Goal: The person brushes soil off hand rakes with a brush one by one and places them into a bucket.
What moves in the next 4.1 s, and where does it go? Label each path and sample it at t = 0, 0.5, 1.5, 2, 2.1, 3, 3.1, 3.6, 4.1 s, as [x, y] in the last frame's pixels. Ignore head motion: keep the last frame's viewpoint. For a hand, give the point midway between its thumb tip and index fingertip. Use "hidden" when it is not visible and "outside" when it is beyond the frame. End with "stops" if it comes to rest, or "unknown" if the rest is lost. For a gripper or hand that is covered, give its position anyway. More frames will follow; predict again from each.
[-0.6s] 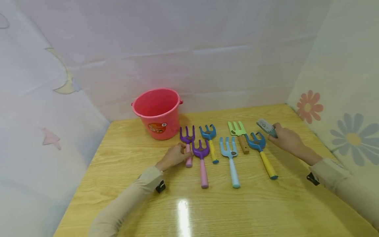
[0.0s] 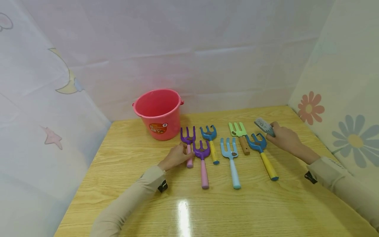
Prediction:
gray-green scrub brush: [272, 132] [270, 132] [266, 133] [263, 134] [262, 134] [256, 134] [256, 134] [253, 132] [249, 132]
left hand: [195, 152] [194, 153] [191, 149] [191, 149] [191, 148] [191, 147] stops
right hand: [274, 131] [272, 131] [269, 132] [265, 133] [265, 133] [259, 133] [258, 133] [255, 132] [251, 132]

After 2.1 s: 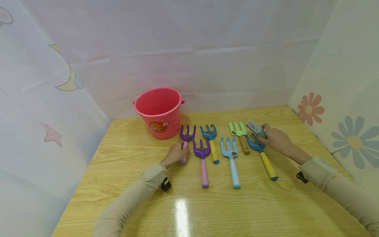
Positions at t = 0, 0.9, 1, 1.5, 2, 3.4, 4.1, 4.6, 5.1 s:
gray-green scrub brush: [262, 134] [256, 134] [256, 134] [253, 132] [250, 132] [239, 131] [229, 132] [222, 132] [217, 132]
right hand: [265, 133] [259, 133] [258, 133] [255, 132] [251, 132] [242, 132] [232, 132] [224, 131] [219, 131]

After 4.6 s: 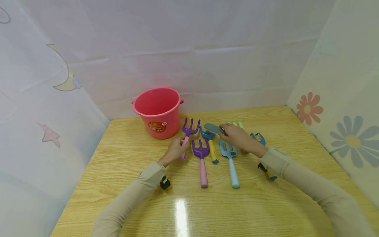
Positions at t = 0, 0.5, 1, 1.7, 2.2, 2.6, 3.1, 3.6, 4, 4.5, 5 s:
gray-green scrub brush: [221, 132] [216, 131] [212, 133] [205, 133] [204, 134] [207, 133] [205, 134] [211, 130] [206, 134] [213, 131] [220, 131]
right hand: [223, 131] [218, 131] [214, 131] [207, 133] [206, 133] [209, 132] [207, 133] [213, 131] [208, 133] [215, 130] [222, 131]

